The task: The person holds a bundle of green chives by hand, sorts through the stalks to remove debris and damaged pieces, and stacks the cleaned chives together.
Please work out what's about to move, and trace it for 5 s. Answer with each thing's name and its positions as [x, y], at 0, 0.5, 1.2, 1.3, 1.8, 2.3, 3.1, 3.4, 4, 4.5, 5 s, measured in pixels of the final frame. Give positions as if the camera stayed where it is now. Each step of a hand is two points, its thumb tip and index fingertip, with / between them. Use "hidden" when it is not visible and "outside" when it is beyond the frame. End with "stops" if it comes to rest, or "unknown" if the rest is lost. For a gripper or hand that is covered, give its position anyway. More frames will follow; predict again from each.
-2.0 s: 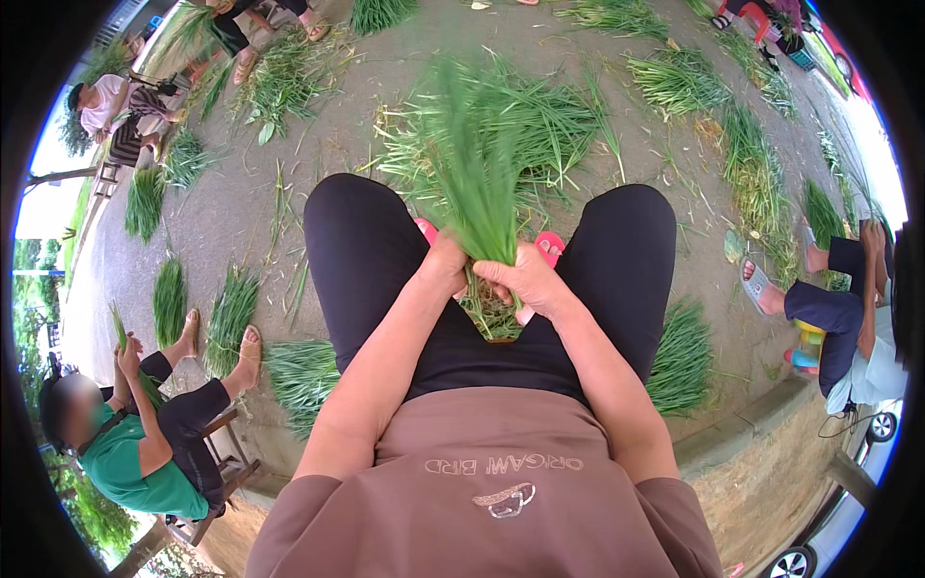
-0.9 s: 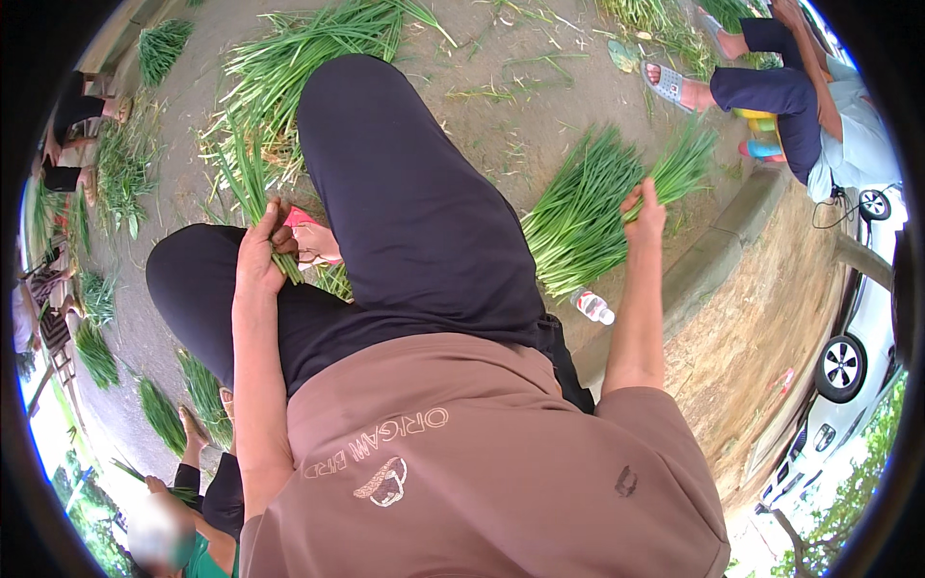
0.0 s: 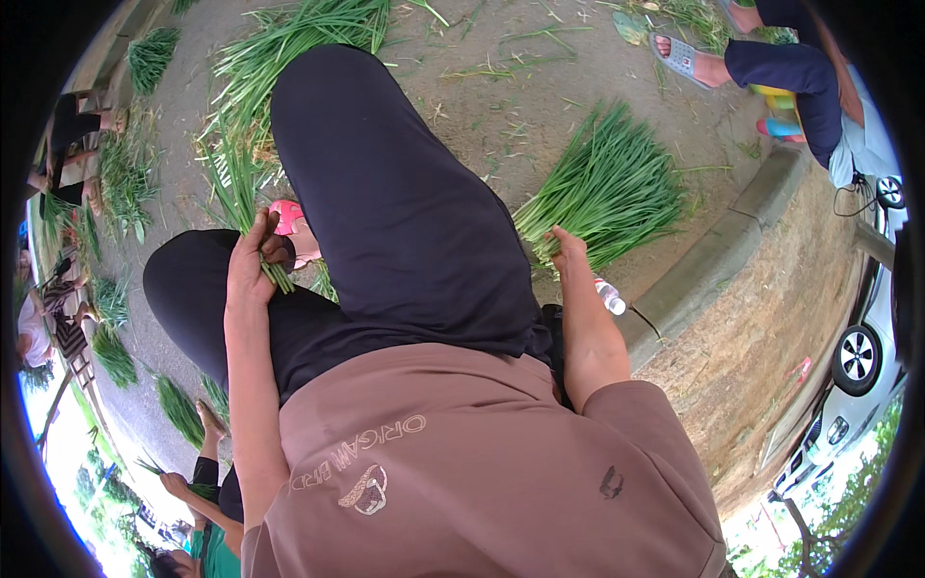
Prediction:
small bunch of green chives: [246, 210] [231, 216] [112, 237] [104, 247] [116, 318] [118, 344] [111, 309] [102, 288] [168, 202] [173, 226] [191, 181]
left hand: [258, 213]/[267, 210] [250, 215]/[255, 214] [125, 227]/[127, 214] [112, 239]/[115, 225] [116, 328]/[110, 320] [125, 362]/[120, 355] [132, 308]/[128, 295] [122, 281]/[124, 261] [198, 205]/[198, 184] [201, 215]/[202, 199] [220, 202]/[216, 179]
right hand: [554, 226]/[557, 225] [564, 235]/[568, 241] outside [281, 83]/[288, 74] [386, 252]/[388, 252] [399, 267]/[395, 264] [342, 224]/[337, 214] [274, 185]/[260, 166] [234, 168]/[233, 167] [217, 212]/[217, 205] [235, 213]/[241, 183]

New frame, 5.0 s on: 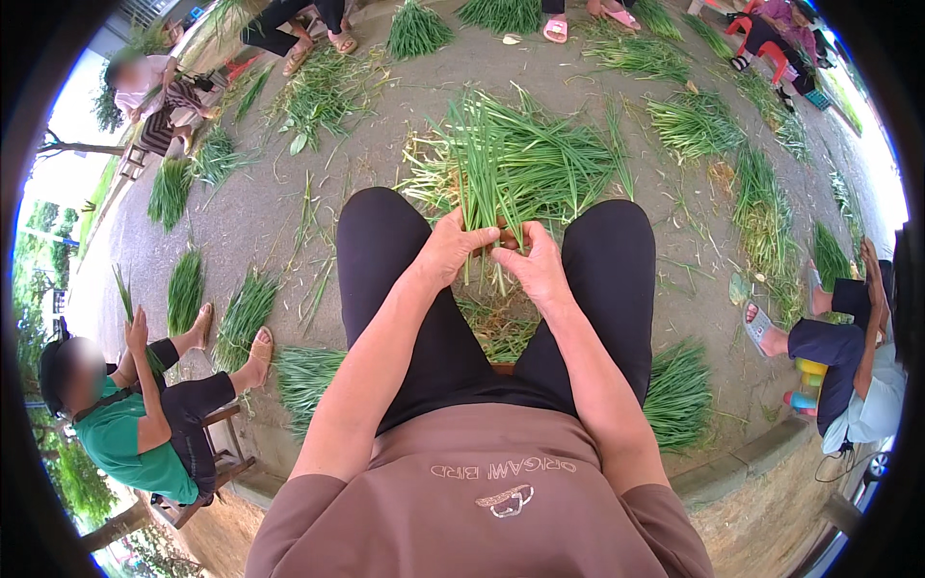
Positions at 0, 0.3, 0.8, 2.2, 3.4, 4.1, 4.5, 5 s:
small bunch of green chives: [484, 195] [496, 194] [440, 191] [487, 183] [523, 193] [548, 191] [498, 192] [500, 189]
left hand: [498, 232]/[498, 213] [502, 229]/[499, 208] [449, 199]/[452, 201] [502, 221]/[496, 198] [512, 254]/[518, 231] [482, 231]/[481, 216] [498, 239]/[495, 223] [497, 233]/[496, 233]
right hand: [497, 249]/[509, 233] [511, 249]/[514, 237] [550, 231]/[554, 224] [500, 242]/[511, 238] [532, 226]/[535, 222] [539, 222]/[540, 220] [499, 249]/[511, 243] [505, 249]/[509, 233]

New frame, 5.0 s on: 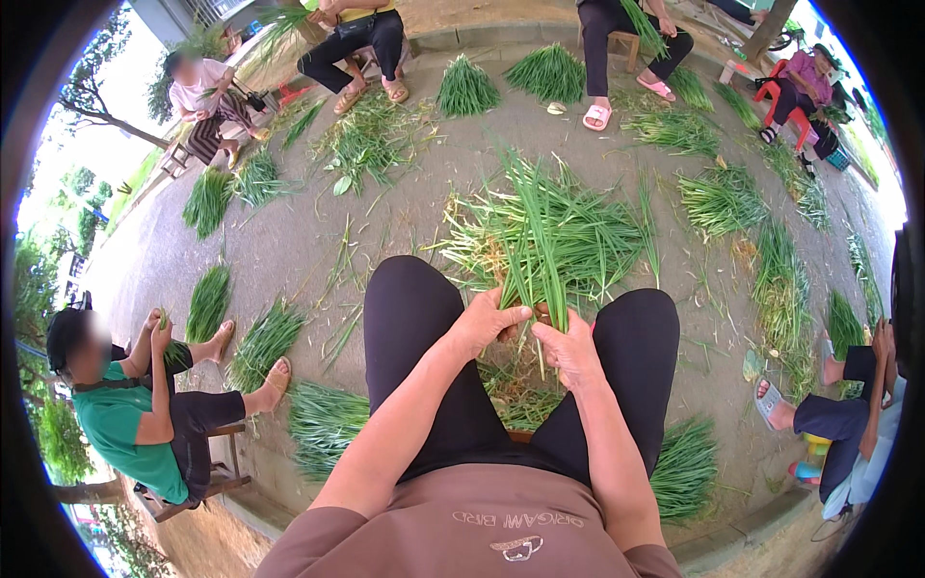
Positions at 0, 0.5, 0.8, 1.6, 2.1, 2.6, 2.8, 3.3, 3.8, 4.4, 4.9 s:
small bunch of green chives: [538, 267] [593, 273] [598, 273] [590, 272] [592, 274] [601, 276] [605, 276] [606, 274] [604, 272] [573, 272] [578, 274]
left hand: [530, 309]/[529, 309] [486, 276]/[489, 277] [500, 287]/[494, 288] [537, 322]/[540, 314] [528, 318]/[528, 316] [527, 311]/[530, 317] [525, 310]/[529, 316] [534, 323]/[529, 320] [521, 293]/[531, 297] [532, 313]/[542, 316] [533, 316]/[542, 320]
right hand: [536, 326]/[541, 310] [575, 303]/[579, 294] [570, 304]/[577, 301] [565, 300]/[571, 298] [567, 298]/[568, 291] [571, 299]/[575, 295] [575, 298]/[580, 294] [576, 297]/[580, 292] [583, 289]/[575, 288] [553, 305]/[554, 306] [554, 303]/[554, 299]

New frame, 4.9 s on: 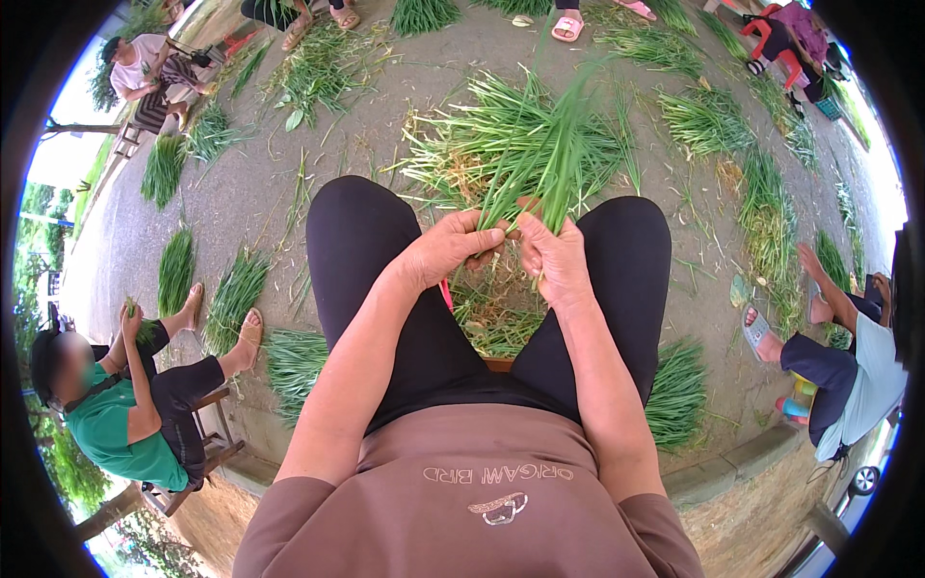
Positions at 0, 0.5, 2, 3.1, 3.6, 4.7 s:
small bunch of green chives: [554, 181] [596, 189] [592, 184] [425, 183] [412, 181] [462, 208]
left hand: [503, 230]/[514, 235] [494, 217]/[503, 232] [501, 238]/[510, 248] [459, 183]/[456, 168] [439, 174]/[435, 161] [488, 221]/[498, 225]
right hand: [526, 214]/[526, 210] [567, 201]/[562, 205] [560, 200]/[553, 200] [571, 203]/[525, 209] [569, 200]/[533, 191] [491, 269]/[477, 273]

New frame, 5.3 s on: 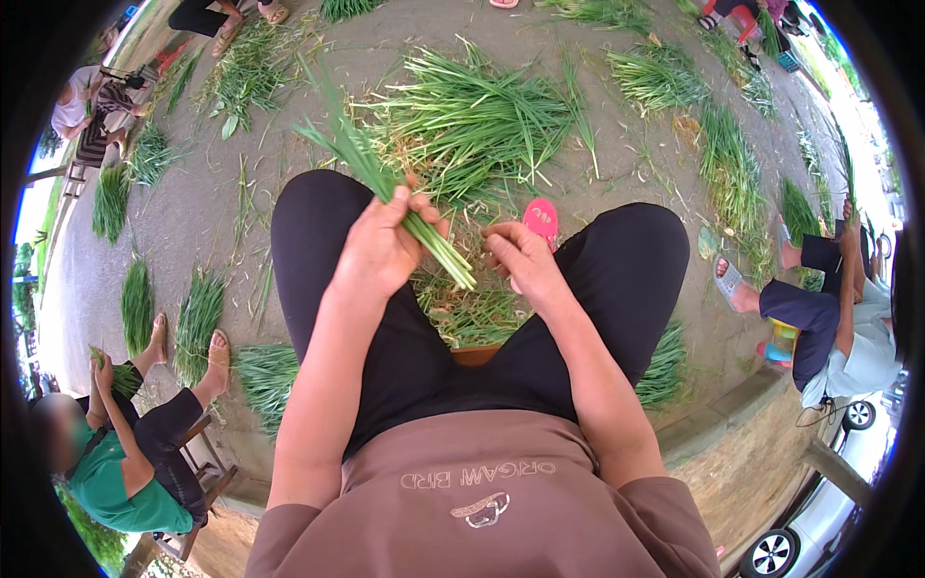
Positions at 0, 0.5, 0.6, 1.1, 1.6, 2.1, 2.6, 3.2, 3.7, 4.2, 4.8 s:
small bunch of green chives: [387, 188] [265, 107] [287, 114] [305, 113] [295, 124] [305, 132] [312, 126] [309, 125] [311, 122] [326, 116] [329, 114]
left hand: [398, 185]/[414, 181] [269, 92]/[278, 88] [295, 104]/[306, 102] [305, 102]/[315, 97] [296, 107]/[306, 102] [300, 112]/[312, 106] [306, 111]/[321, 104] [303, 114]/[317, 107] [305, 113]/[319, 106] [318, 106]/[332, 99] [321, 106]/[336, 99]
right hand: [492, 237]/[485, 234] [505, 257]/[491, 246] [536, 246]/[521, 232] [566, 95]/[559, 95] [521, 141]/[520, 143] [510, 166]/[510, 166] [502, 162]/[508, 148] [495, 164]/[510, 144] [497, 165]/[508, 152] [500, 153]/[495, 120] [498, 169]/[496, 127]

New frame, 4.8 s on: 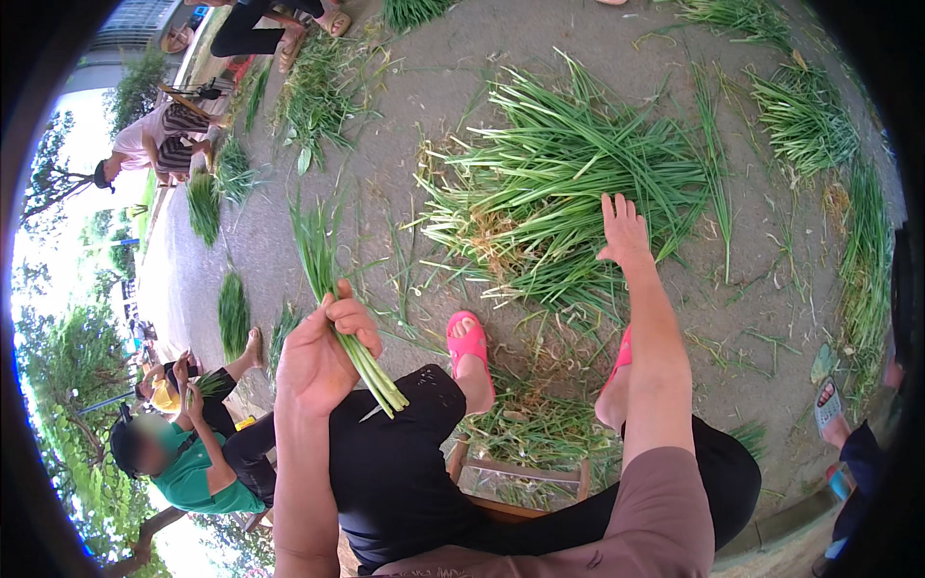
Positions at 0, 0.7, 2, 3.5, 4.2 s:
large pile of unsorted chives: [559, 188] [560, 191] [555, 214] [561, 256] [561, 256]
right hand: [607, 251]/[609, 196] [600, 233]/[596, 218] [625, 209]/[649, 170] [706, 251]/[712, 248] [686, 266]/[696, 262]

